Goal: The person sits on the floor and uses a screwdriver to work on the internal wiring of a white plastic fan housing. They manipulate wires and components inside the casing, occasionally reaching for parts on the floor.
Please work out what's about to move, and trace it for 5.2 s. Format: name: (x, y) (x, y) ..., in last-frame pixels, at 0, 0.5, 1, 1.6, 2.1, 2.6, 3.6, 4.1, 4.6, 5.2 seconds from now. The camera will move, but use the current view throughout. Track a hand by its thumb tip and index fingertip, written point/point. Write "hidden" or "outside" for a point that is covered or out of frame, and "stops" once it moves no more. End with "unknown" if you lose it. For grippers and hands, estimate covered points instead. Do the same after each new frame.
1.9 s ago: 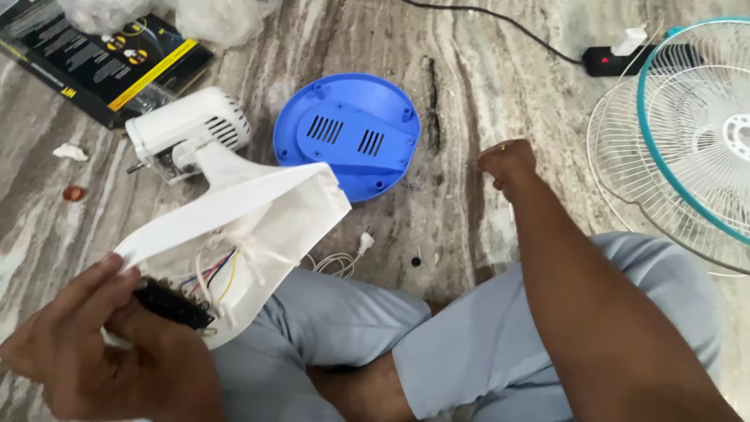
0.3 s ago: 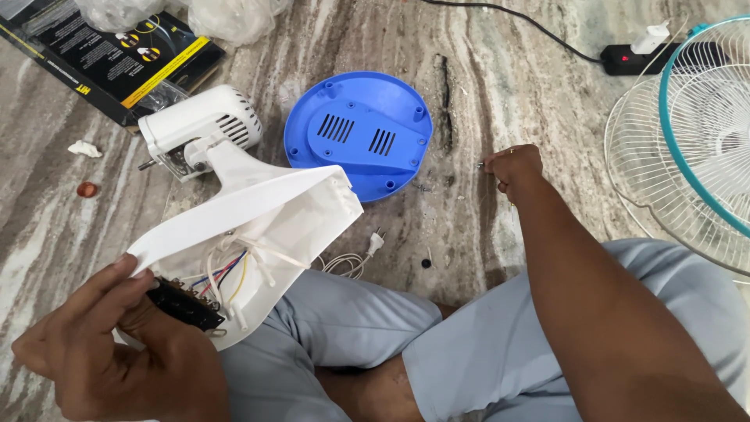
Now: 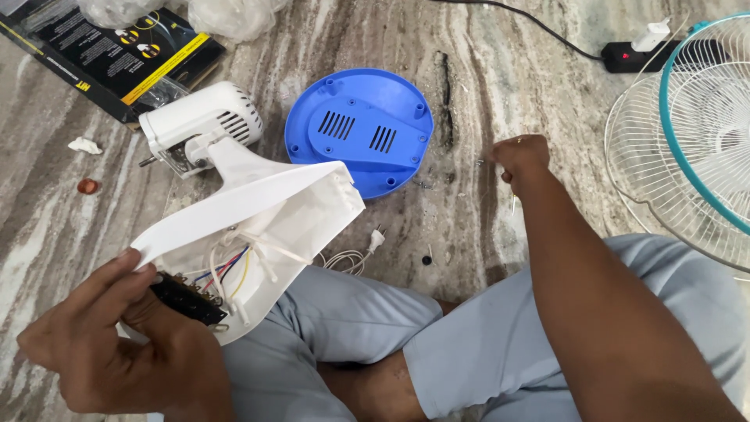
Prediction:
white plastic fan housing with motor: (250, 209) (248, 212) (214, 242) (179, 247) (167, 248) (169, 250) (170, 252) (183, 243) (188, 236) (221, 226)
yellow screwdriver: hidden (501, 111) (256, 298) (197, 342) (198, 336) (237, 305) (350, 287) (281, 351) (301, 326) (385, 246)
black switch block with white buttons: (187, 300) (177, 306) (149, 334) (167, 311) (178, 307) (196, 301) (308, 294) (246, 340) (241, 344) (256, 336)
left hand: (140, 291)/(163, 288) (131, 304)/(130, 279) (75, 368)/(93, 295) (20, 410)/(80, 296) outside/(135, 296) outside/(132, 291) outside/(134, 299) (1, 407)/(136, 305) (199, 316)/(207, 303) (246, 289)/(236, 281)
right hand: (495, 156)/(499, 154) (495, 106)/(495, 82) (214, 332)/(214, 297) (154, 346)/(183, 280) (162, 334)/(191, 281) (191, 328)/(213, 286) (313, 311)/(290, 279) (280, 371)/(250, 317) (286, 358)/(275, 305) (351, 253)/(356, 221)

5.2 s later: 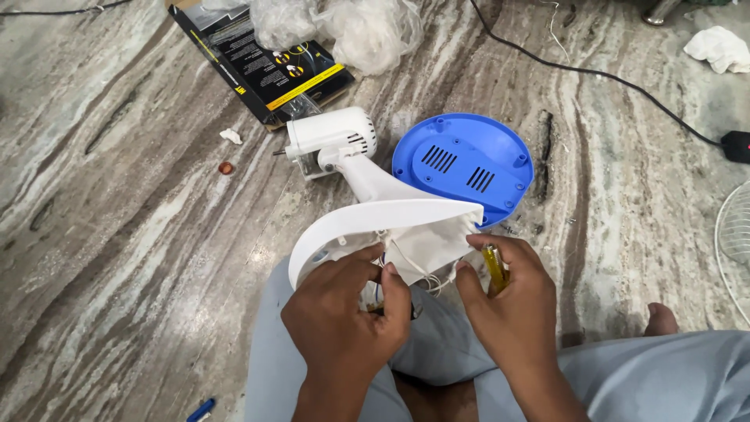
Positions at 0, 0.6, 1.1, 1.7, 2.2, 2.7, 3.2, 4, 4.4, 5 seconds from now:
yellow screwdriver: (495, 265) (476, 243) (480, 260) (466, 267) (438, 279) (429, 278) (425, 278) (405, 249) (425, 278) (423, 277)
black switch block with white buttons: (380, 311) (402, 305) (404, 309) (401, 306) (407, 302) (405, 308) stops
left hand: (387, 268)/(380, 260) (365, 259)/(369, 254) (367, 263)/(362, 256) (348, 280)/(349, 263) (373, 264)/(369, 262) (382, 260)/(375, 271) (386, 264)/(380, 276) stops
right hand: (462, 264)/(471, 238) (467, 251)/(476, 239) (489, 266)/(498, 247) (459, 272)/(472, 253) (421, 289)/(442, 259) (405, 293)/(431, 259) (404, 288)/(428, 260) (427, 279)/(422, 253) (413, 278)/(435, 244) (408, 277)/(424, 261)

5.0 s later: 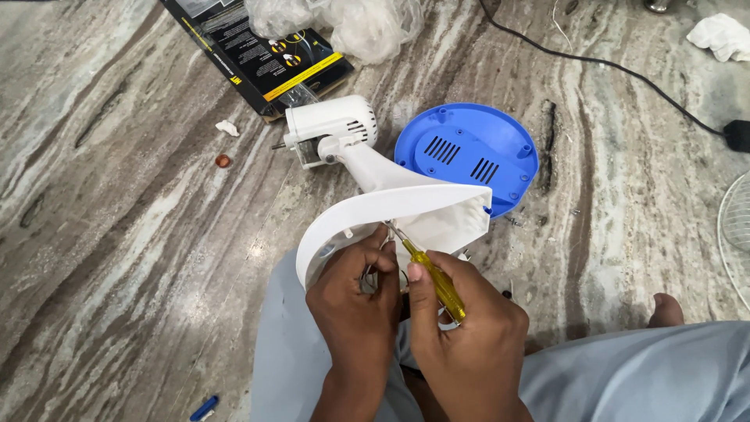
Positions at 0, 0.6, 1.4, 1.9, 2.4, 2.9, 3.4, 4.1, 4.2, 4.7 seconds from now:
yellow screwdriver: (429, 271) (406, 244) (421, 265) (413, 258) (425, 270) (427, 268) (423, 265) (424, 267) (425, 266) (429, 262)
right hand: (414, 271)/(430, 254) (437, 296)/(416, 252) (414, 271)/(428, 264) (433, 302)/(410, 268) (413, 276)/(432, 249) (414, 281)/(453, 258) (418, 287)/(434, 245) (423, 280)/(445, 260) (417, 291)/(447, 260) (434, 285)/(455, 255)

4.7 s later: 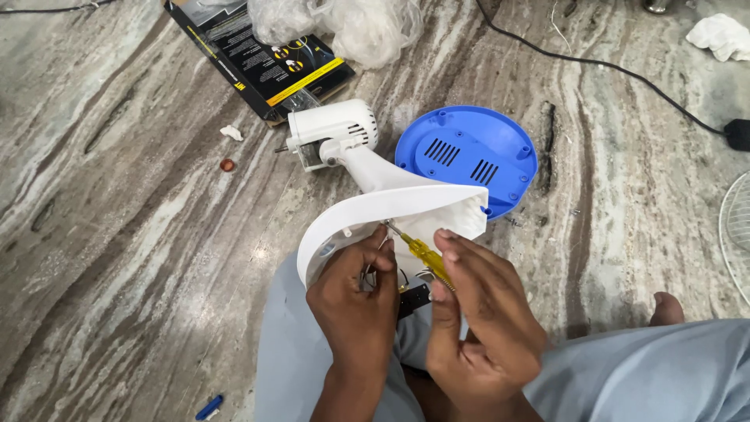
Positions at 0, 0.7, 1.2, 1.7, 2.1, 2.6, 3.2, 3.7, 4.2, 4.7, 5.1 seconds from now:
yellow screwdriver: (427, 256) (420, 258) (425, 251) (423, 266) (418, 260) (430, 258) (445, 264) (433, 250) (423, 247) (416, 250) (419, 261)
left hand: (388, 256)/(384, 265) (389, 256)/(385, 265) (389, 255)/(385, 265) (387, 255)/(382, 269) (387, 257)/(381, 270) (387, 253)/(381, 268) (396, 260)/(392, 265) (401, 268)/(395, 269) (403, 278)/(398, 270) (403, 273)/(396, 273) (401, 271)/(395, 272)
right hand: (433, 278)/(452, 248) (414, 290)/(440, 262) (444, 272)/(448, 248) (425, 281)/(448, 260) (432, 276)/(435, 262) (457, 269)/(459, 251) (411, 244)/(415, 234) (403, 230)/(406, 218) (398, 231)/(404, 221) (395, 237)/(401, 225) (401, 237)/(406, 226)

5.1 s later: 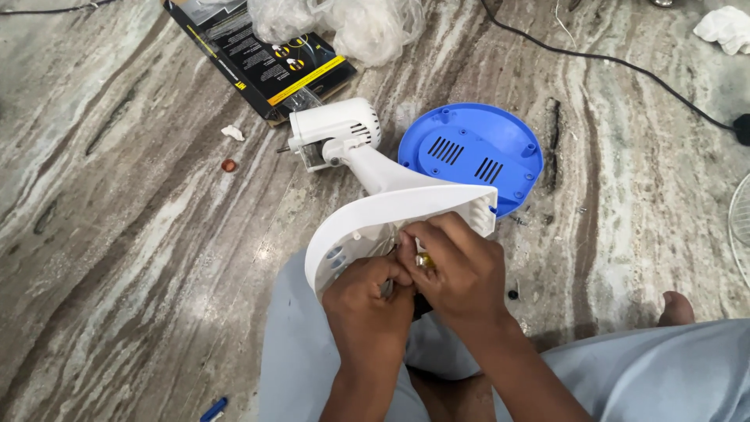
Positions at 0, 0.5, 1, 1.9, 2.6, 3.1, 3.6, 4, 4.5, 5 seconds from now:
white plastic fan housing with motor: (391, 204) (382, 207) (378, 210) (367, 205) (366, 205) (371, 207) (375, 207) (382, 210) stops
yellow screwdriver: (424, 261) (513, 243) (500, 255) (616, 187) (612, 198) (633, 173) (487, 244) (459, 271) (530, 295) (509, 314)
black switch block with white buttons: (421, 305) (423, 304) (428, 307) (424, 307) (425, 302) (424, 302) (427, 295) (430, 313) (419, 315) (437, 307)
white capacitor with wires: hidden (425, 230) (425, 234) (423, 228) (423, 225) (427, 235) (429, 254) (432, 275) (500, 301) (468, 318)
left hand: (406, 271)/(400, 273) (411, 261)/(396, 277) (410, 261)/(396, 249) (403, 261)/(398, 242) (404, 258)/(402, 249) (399, 260)/(394, 255) (395, 277)/(392, 274) (386, 291)/(390, 293) (364, 290)/(382, 254) (402, 313)/(405, 283)
right hand: (405, 238)/(410, 226) (468, 230)/(468, 222) (459, 270)/(459, 260) (587, 207)/(596, 205) (585, 217)/(609, 208) (593, 184)/(594, 177) (461, 266)/(444, 239) (444, 297)/(427, 262) (481, 316)/(477, 288) (476, 335)/(470, 313)

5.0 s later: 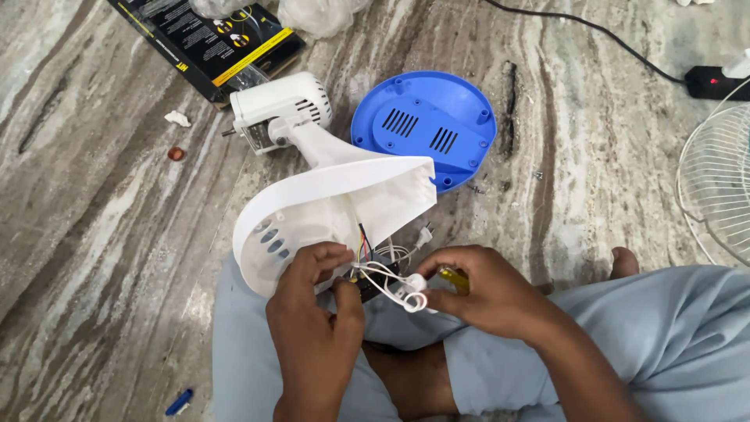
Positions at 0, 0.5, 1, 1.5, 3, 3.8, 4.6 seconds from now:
yellow screwdriver: (454, 278) (434, 284) (456, 267) (457, 262) (449, 275) (494, 233) (512, 230)
black switch block with white buttons: (377, 277) (380, 281) (377, 282) (371, 284) (381, 282) (390, 259) (376, 263)
white capacitor with wires: (415, 285) (412, 289) (430, 274) (412, 262) (405, 254) (411, 255) (397, 258)
left hand: (340, 285)/(342, 255) (350, 287)/(355, 275) (345, 277)/(348, 258) (301, 271)/(317, 259) (400, 292)/(391, 257) (381, 272)/(371, 261) (367, 271)/(360, 268)
right hand: (421, 301)/(417, 280) (411, 316)/(409, 286) (434, 298)/(422, 257) (436, 282)/(423, 248) (430, 290)/(420, 246) (476, 228)/(461, 226) (495, 231)/(483, 222)

